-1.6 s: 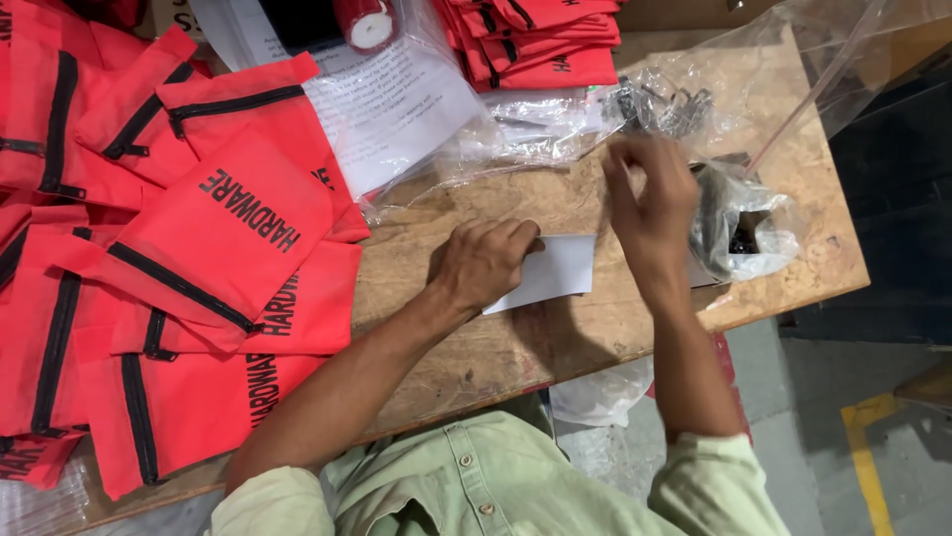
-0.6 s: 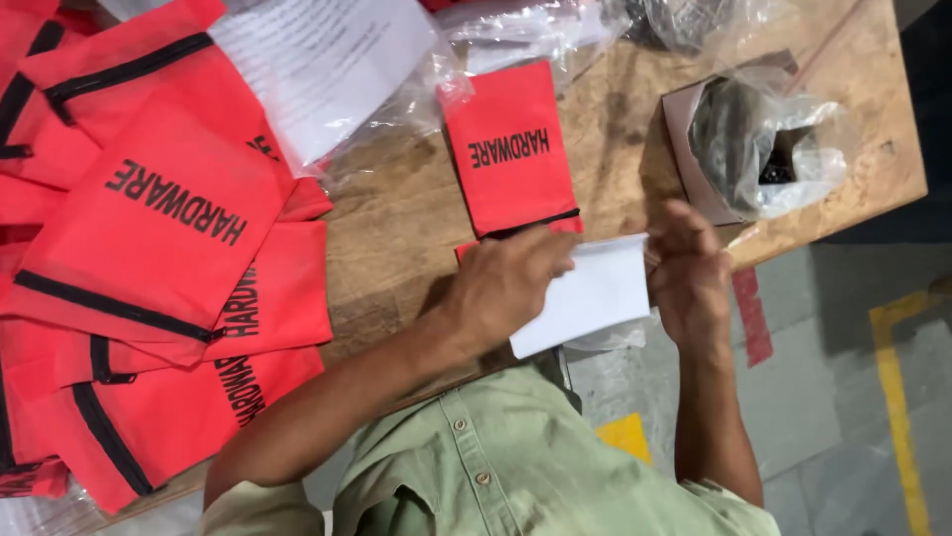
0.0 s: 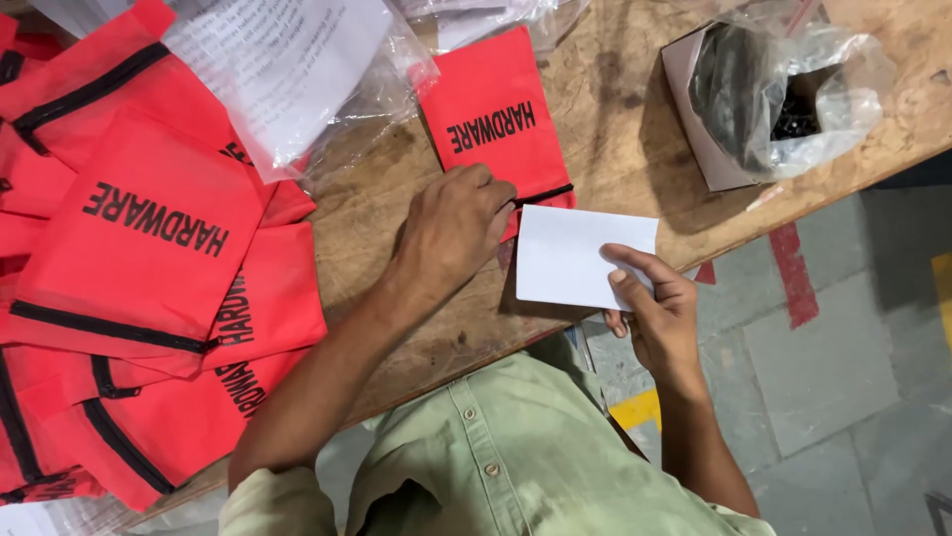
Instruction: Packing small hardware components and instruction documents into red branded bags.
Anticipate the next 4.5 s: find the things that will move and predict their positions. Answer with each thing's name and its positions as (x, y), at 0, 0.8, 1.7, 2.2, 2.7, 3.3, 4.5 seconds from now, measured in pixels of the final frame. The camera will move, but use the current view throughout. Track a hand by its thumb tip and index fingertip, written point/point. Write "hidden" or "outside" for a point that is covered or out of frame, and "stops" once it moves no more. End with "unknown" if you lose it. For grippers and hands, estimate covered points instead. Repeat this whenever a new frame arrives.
folded white paper: (586, 258) (602, 216) (584, 230) (581, 244) hidden hidden (554, 222)
red HARDWARE zipper pouch: (495, 134) (474, 166) (469, 172) (509, 186) (514, 174) (506, 180) (514, 183)
left hand: (507, 210)/(509, 191) (523, 230)/(532, 203) (533, 219)/(526, 203) (564, 244)/(566, 219) (560, 238)/(565, 217) (539, 212)/(551, 158) (532, 216)/(524, 203)
right hand: (616, 274)/(605, 250) (616, 246)/(616, 219) (570, 257)/(581, 223) (584, 265)/(588, 228) (567, 248)/(607, 216) (547, 258)/(578, 198) outside

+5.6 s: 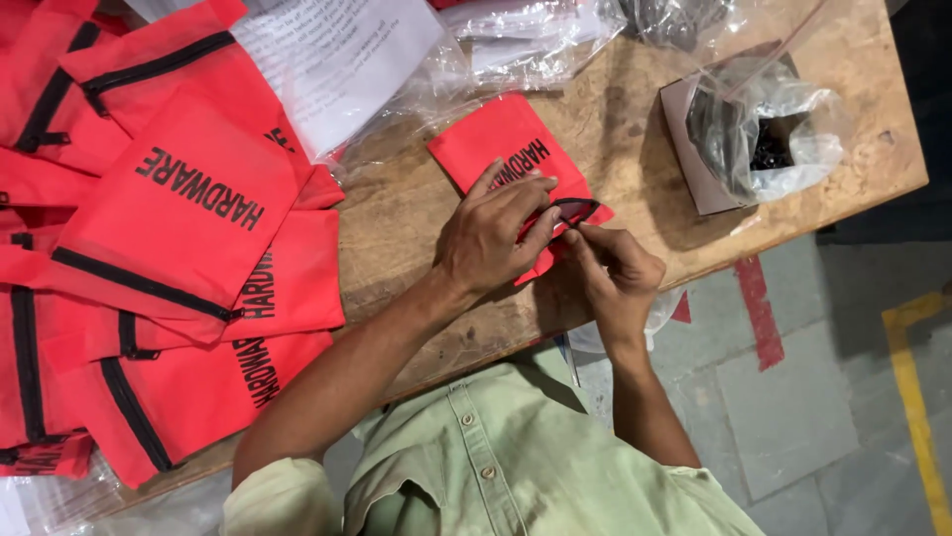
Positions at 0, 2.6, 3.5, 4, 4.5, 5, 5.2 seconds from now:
left hand: (554, 217)/(549, 193) (523, 100)/(552, 97) (425, 127)/(483, 111) (424, 125)/(478, 119) (473, 150)/(492, 114) (432, 127)/(491, 115) (430, 126)/(494, 116)
right hand: (572, 238)/(583, 231) (472, 125)/(454, 105) (506, 139)/(473, 124) (510, 95)/(492, 62) (755, 146)/(740, 130) (753, 140)/(750, 128) (763, 116)/(765, 104)

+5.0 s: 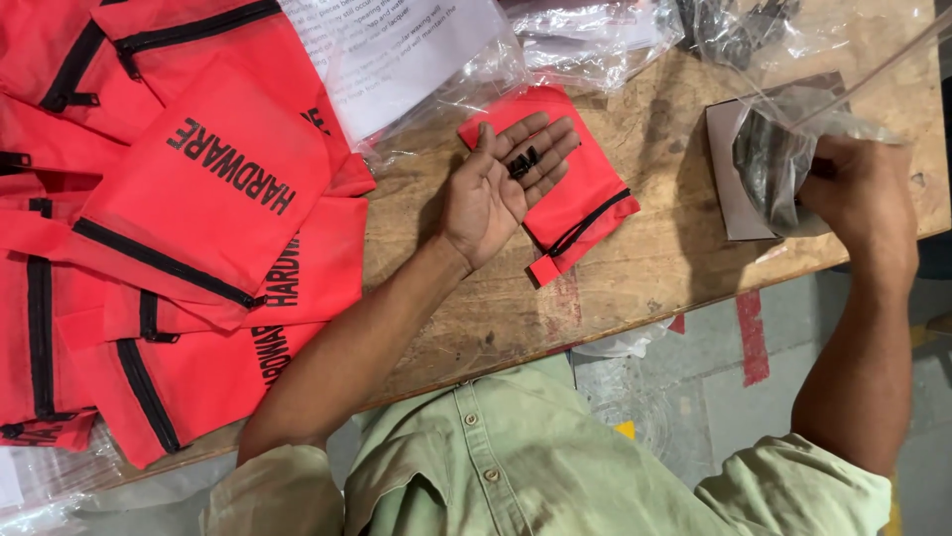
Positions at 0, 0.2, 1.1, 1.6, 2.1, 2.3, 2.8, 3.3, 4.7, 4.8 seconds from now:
left hand: (485, 123)/(546, 118) (483, 122)/(549, 119) (464, 123)/(541, 123) (460, 124)/(542, 123) (459, 124)/(546, 120) (460, 124)/(548, 120) (461, 124)/(548, 120) (462, 125)/(546, 123) (570, 224)/(568, 196) (570, 224)/(568, 197)
right hand: (800, 180)/(798, 168) (818, 159)/(822, 146) (556, 151)/(549, 127) (560, 171)/(542, 154) (549, 190)/(522, 165) (547, 186)/(512, 170) (569, 183)/(538, 165) (585, 175)/(569, 133) (590, 270)/(613, 262) (593, 267)/(616, 259)

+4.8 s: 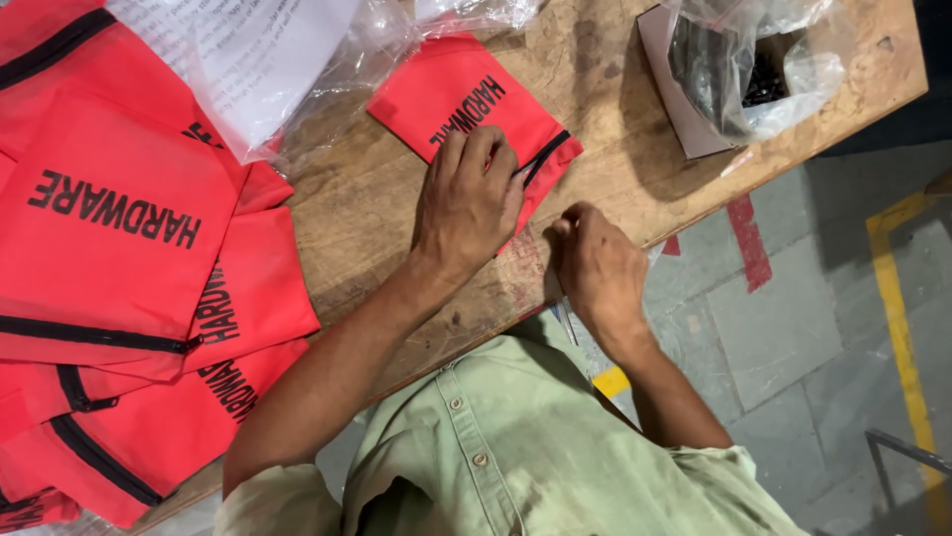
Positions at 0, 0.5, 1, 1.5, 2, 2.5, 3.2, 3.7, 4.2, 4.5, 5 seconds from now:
red HARDWARE zipper pouch: (476, 127) (476, 129) (476, 135) (488, 141) (491, 139) (496, 144) (499, 139) (506, 138) (518, 118) (495, 129) (505, 130)
left hand: (520, 186)/(511, 157) (519, 186)/(509, 158) (514, 170)/(499, 164) (545, 185)/(532, 171) (532, 151)/(513, 149) (519, 206)/(531, 145) (497, 245)/(527, 150) (508, 257)/(516, 223) (519, 234)/(520, 225) (531, 237)/(542, 234) (512, 234)/(509, 231)
right hand: (553, 227)/(576, 215) (581, 205)/(604, 177) (613, 176)/(597, 182) (606, 144)/(565, 151) (601, 123)/(553, 146) (546, 236)/(541, 203) (535, 238)/(527, 216) (557, 243)/(540, 216) (593, 198)/(581, 177) (562, 217)/(562, 190) (619, 136)/(620, 143)

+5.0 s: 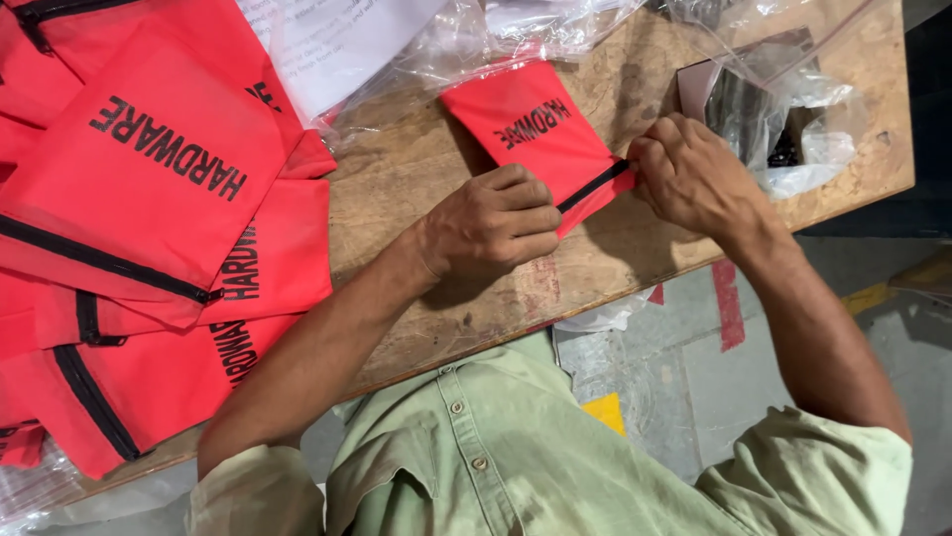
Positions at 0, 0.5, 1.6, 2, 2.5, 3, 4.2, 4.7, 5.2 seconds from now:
red HARDWARE zipper pouch: (538, 141) (543, 141) (520, 148) (516, 148) (508, 152) (506, 152) (546, 143) (548, 138) (544, 147)
left hand: (539, 242)/(539, 238) (539, 230)/(532, 231) (509, 265)/(522, 249) (539, 268)/(521, 250) (564, 236)/(579, 212) (559, 237)/(564, 215) (527, 235)/(522, 223) (543, 238)/(541, 224) (541, 216)/(591, 189)
right hand: (645, 161)/(643, 168) (633, 181)/(639, 157) (620, 194)/(630, 155) (615, 195)/(619, 170) (584, 226)/(587, 194) (582, 227)/(591, 196) (633, 200)/(661, 208) (558, 240)/(560, 218) (574, 238)/(578, 227)

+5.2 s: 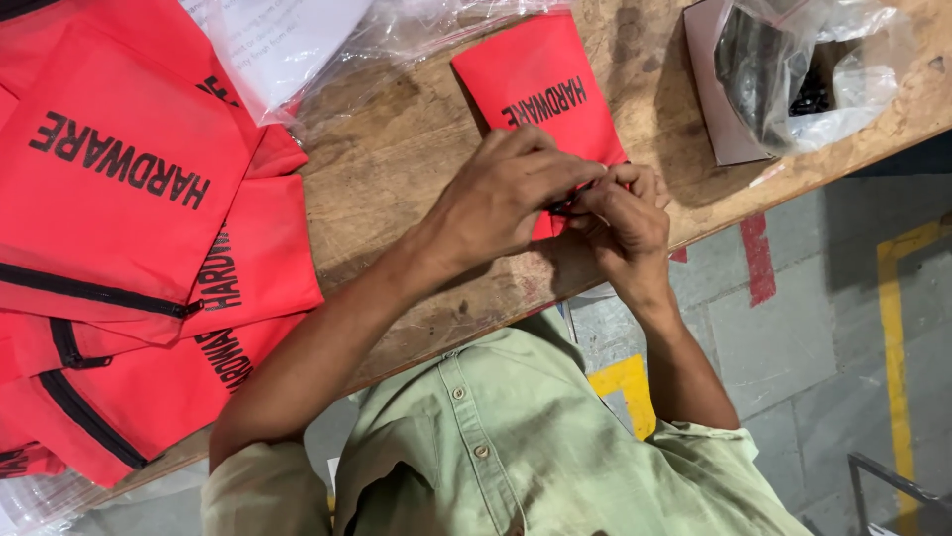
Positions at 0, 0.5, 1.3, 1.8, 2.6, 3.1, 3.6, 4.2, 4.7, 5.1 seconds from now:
red HARDWARE zipper pouch: (544, 119) (556, 133) (544, 148) (546, 145) (493, 141) (495, 157) (488, 153) (428, 190) stops
left hand: (540, 194)/(592, 165) (554, 203)/(605, 196) (533, 206)/(547, 203) (546, 204)/(550, 200) (483, 243)/(484, 191) (413, 284)/(413, 239) (38, 284)/(1, 235) outside (320, 288)/(315, 267) (309, 294)/(311, 272)
right hand: (575, 217)/(580, 205) (564, 235)/(571, 226) (571, 258)/(568, 249) (564, 245)/(574, 232) (489, 244)/(483, 220) (521, 242)/(540, 230) (464, 235)/(457, 229) (378, 217)/(351, 226) outside outside

